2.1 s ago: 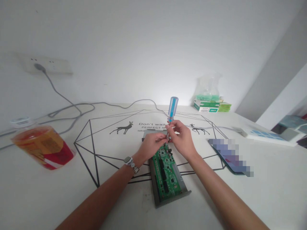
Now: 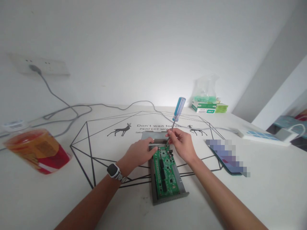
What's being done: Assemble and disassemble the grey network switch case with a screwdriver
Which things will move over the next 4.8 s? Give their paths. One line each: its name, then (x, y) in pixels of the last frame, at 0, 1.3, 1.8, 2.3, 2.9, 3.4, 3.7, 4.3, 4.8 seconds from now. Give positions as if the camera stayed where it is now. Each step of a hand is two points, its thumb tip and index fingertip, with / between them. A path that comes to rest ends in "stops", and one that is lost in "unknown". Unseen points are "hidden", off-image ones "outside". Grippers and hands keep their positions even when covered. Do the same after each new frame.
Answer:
blue-handled screwdriver: (176, 118) (186, 131) stops
left hand: (156, 148)/(154, 144) (156, 147)/(155, 149) (156, 148)/(155, 150) (156, 145)/(156, 144) (155, 140)/(155, 142) (139, 151)/(140, 151) (140, 151)/(141, 151) (140, 151)/(142, 153) (142, 153)/(145, 147)
right hand: (168, 130)/(168, 136) (172, 135)/(177, 135) (173, 134)/(178, 134) (174, 132)/(180, 135) stops

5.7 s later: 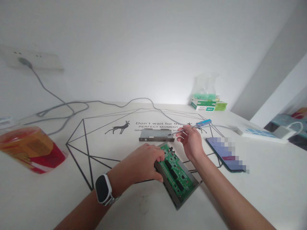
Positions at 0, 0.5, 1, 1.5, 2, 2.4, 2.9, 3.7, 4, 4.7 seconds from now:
blue-handled screwdriver: (194, 127) (196, 121) (208, 117) (189, 118) (180, 118) (167, 114) (159, 115) (159, 116) (158, 115) (161, 117)
grey switch case with green circuit board: (174, 174) (166, 167) (161, 186) (168, 175) stops
left hand: (162, 181)/(161, 165) (172, 180)/(164, 178) (169, 150)/(166, 151) (163, 144)/(159, 149) (157, 141)/(159, 144) (159, 144)/(159, 146) (157, 142)/(156, 145) (157, 141)/(158, 144) (157, 140)/(157, 145) (153, 145)/(155, 150)
right hand: (182, 124)/(186, 126) (179, 125)/(183, 126) (188, 118)/(192, 121) (172, 127)/(175, 128) (165, 131)/(166, 130) (157, 128)/(156, 128) (153, 124)/(157, 131) (155, 125)/(154, 127) (153, 120)/(159, 120) (156, 121)/(163, 125)

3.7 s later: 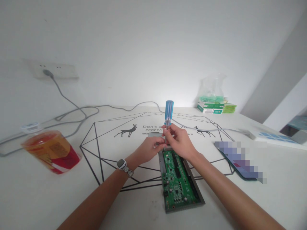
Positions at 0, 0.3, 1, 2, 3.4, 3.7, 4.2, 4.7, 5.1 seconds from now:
left hand: (166, 144)/(166, 148) (165, 144)/(165, 148) (161, 149)/(163, 153) (165, 143)/(167, 148) (167, 142)/(166, 144) (168, 142)/(169, 144) (172, 143)/(171, 147) (168, 143)/(168, 145) (171, 144)/(171, 146)
right hand: (164, 128)/(163, 131) (162, 124)/(167, 124) (164, 125)/(171, 129) (164, 123)/(164, 124) (164, 128)/(163, 134) (163, 129)/(163, 133) (164, 130)/(164, 128) (165, 132)/(164, 133) (162, 131)/(164, 133)

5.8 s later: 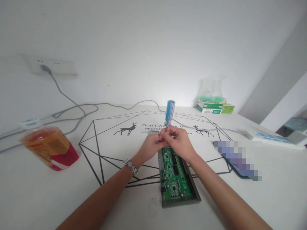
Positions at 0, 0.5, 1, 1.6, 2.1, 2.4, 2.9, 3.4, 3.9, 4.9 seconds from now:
blue-handled screwdriver: (168, 119) (165, 118) (170, 118) (172, 119) (191, 129) (196, 131) (203, 139) (200, 142) (204, 141) (200, 140)
left hand: (171, 142)/(170, 143) (166, 142)/(163, 142) (167, 144)/(167, 146) (163, 145)/(161, 146) (158, 157)/(157, 159) (163, 152)/(162, 154) (169, 150)/(168, 152) (165, 149)/(167, 150) (152, 144)/(151, 147) (145, 150)/(148, 152)
right hand: (161, 132)/(162, 137) (164, 131)/(164, 133) (165, 130)/(161, 130) (166, 133)/(166, 139) (175, 134)/(181, 136) (177, 134)/(185, 135) (183, 140)/(192, 140) (183, 140)/(191, 141) (186, 138)/(193, 139) (184, 138)/(190, 141)

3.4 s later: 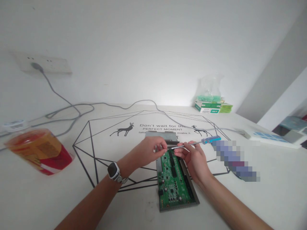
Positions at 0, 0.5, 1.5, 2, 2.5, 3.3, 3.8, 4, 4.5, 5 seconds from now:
blue-handled screwdriver: (199, 143) (203, 142) (199, 141) (204, 131) (179, 115) (176, 123) (177, 122) (178, 122) (175, 121) (175, 120)
grey switch case with green circuit board: (174, 178) (174, 178) (174, 178) (175, 178) (178, 183) (179, 184) (179, 184) (179, 184) (178, 180) (178, 179)
left hand: (163, 150)/(165, 151) (150, 145)/(149, 148) (143, 151)/(145, 154) (168, 148)/(168, 148) (162, 149)/(165, 148) (169, 148)/(170, 149) (169, 148)/(170, 149) (168, 149)/(169, 150) (164, 147)/(166, 152) (171, 143)/(174, 144)
right hand: (182, 141)/(190, 142) (185, 138)/(192, 140) (182, 139)/(189, 141) (182, 137)/(188, 138) (170, 127)/(170, 124) (168, 134)/(167, 134) (171, 127)/(176, 127) (172, 126)/(178, 129) (171, 125)/(176, 127) (170, 124)/(173, 125)

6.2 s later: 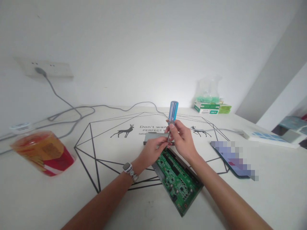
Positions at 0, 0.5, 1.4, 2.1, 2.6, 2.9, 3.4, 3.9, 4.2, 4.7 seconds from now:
blue-handled screwdriver: (172, 121) (171, 121) (172, 121) (173, 121) (171, 121) (169, 121) (171, 120) (176, 121) (184, 120) (191, 131)
left hand: (168, 142)/(173, 144) (169, 142)/(170, 143) (168, 144)/(170, 143) (169, 145)/(170, 145) (169, 144)/(169, 146) (170, 144)/(168, 147) (168, 146)/(169, 146) (158, 151)/(159, 153) (161, 150)/(163, 151) (159, 153)/(159, 153)
right hand: (169, 124)/(165, 124) (167, 129)/(166, 133) (168, 131)/(167, 135) (166, 132)/(168, 135) (167, 132)/(163, 136) (164, 134)/(166, 135) (167, 134)/(165, 135) (168, 135)/(168, 143) (174, 131)/(172, 134) (175, 136)/(183, 136)

